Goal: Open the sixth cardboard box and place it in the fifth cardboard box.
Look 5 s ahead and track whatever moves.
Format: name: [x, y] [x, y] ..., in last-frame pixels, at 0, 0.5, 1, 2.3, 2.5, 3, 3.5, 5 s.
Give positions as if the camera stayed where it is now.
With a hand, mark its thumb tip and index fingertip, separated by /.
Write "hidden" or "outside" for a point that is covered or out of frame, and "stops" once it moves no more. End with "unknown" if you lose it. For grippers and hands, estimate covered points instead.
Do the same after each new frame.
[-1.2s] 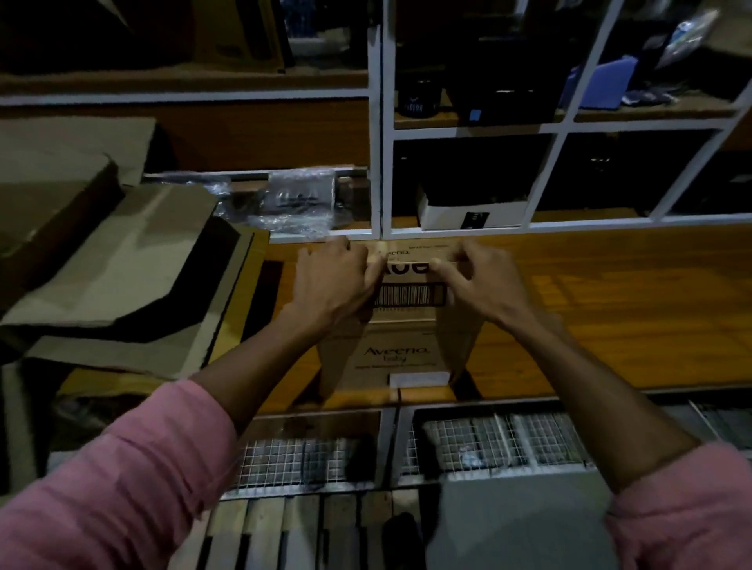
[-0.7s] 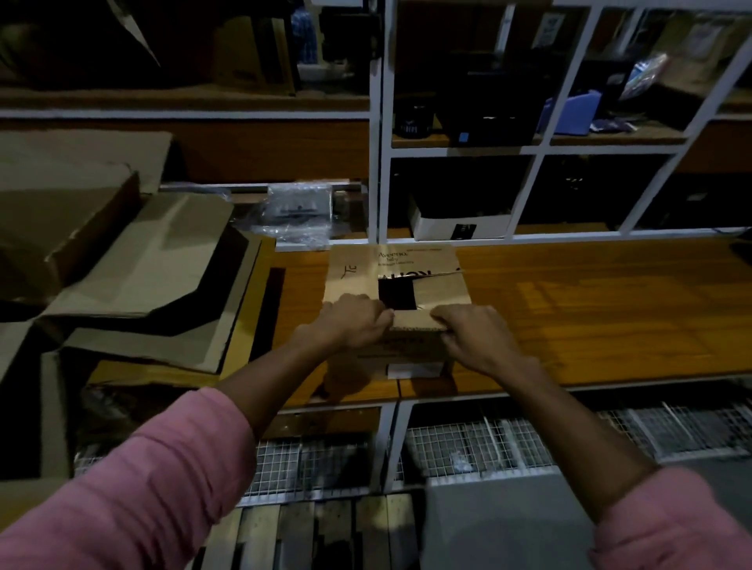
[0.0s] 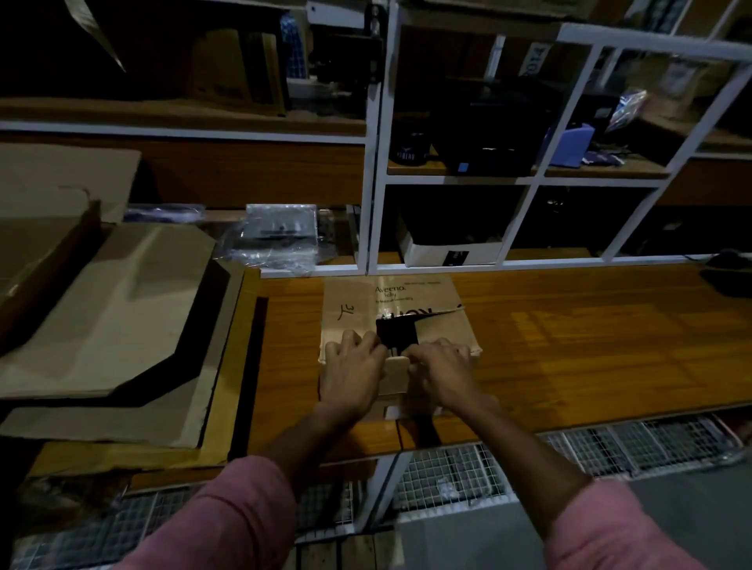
small Aveeno cardboard box: [397, 337] [393, 335] [396, 335] [392, 340] [387, 343] [374, 341] [387, 349] [401, 334]
left hand: [389, 367]/[386, 352] [384, 361]/[388, 355] [402, 368]/[389, 344] [326, 331]/[321, 329] [330, 328]/[320, 312] [345, 315]/[334, 285] [343, 318]/[334, 276] [370, 331]/[363, 335]
right hand: [416, 365]/[401, 357] [413, 364]/[399, 351] [406, 363]/[405, 348] [413, 352]/[412, 366] [402, 336]/[403, 350] [379, 313]/[382, 270] [380, 287]/[379, 272] [475, 340]/[470, 324]

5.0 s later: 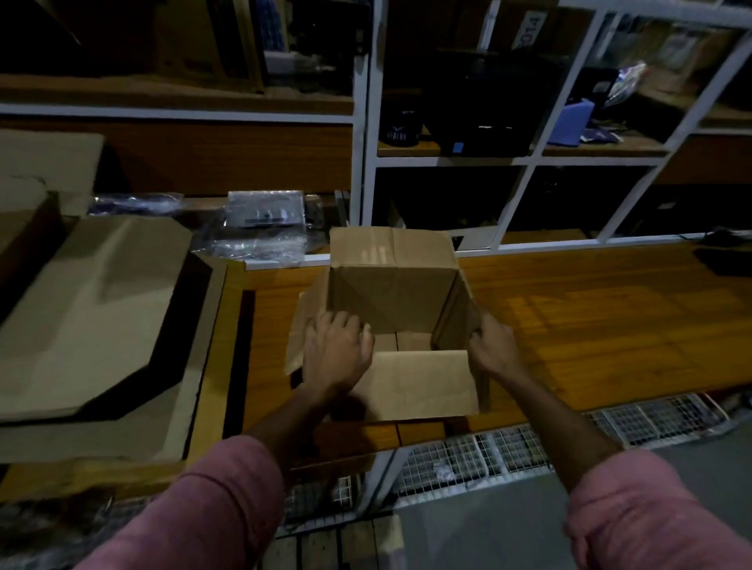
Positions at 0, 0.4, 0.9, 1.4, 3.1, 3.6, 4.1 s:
small Aveeno cardboard box: [397, 329] [401, 323] [406, 323] [405, 324] outside outside outside
left hand: [365, 328]/[358, 331] [370, 319]/[354, 325] [384, 410]/[348, 340] [397, 383]/[357, 317] unknown
right hand: [475, 333]/[469, 316] [475, 327]/[473, 297] [454, 368]/[474, 333] [437, 391]/[459, 320] outside unknown

